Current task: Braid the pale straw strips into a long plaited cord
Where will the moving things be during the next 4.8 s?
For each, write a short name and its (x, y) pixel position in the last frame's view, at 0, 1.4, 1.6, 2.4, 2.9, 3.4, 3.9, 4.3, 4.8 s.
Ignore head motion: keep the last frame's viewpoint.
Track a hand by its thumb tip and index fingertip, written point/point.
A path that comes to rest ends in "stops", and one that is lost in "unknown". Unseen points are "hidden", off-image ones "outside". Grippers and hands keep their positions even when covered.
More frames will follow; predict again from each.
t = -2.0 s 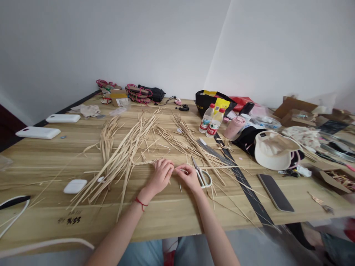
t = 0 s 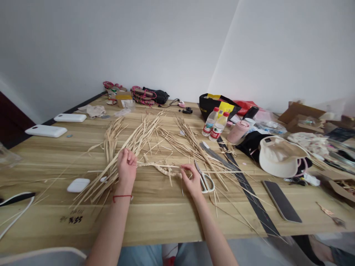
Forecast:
plaited straw cord with loose ends: (161, 169) (164, 166) (165, 166) (169, 168) (168, 169) (168, 170) stops
right hand: (183, 171)/(182, 167) (176, 164)/(175, 153) (180, 167)/(179, 154) (178, 165)/(176, 159) (173, 168)/(172, 161) (174, 169)/(171, 164) (173, 169)/(174, 162) stops

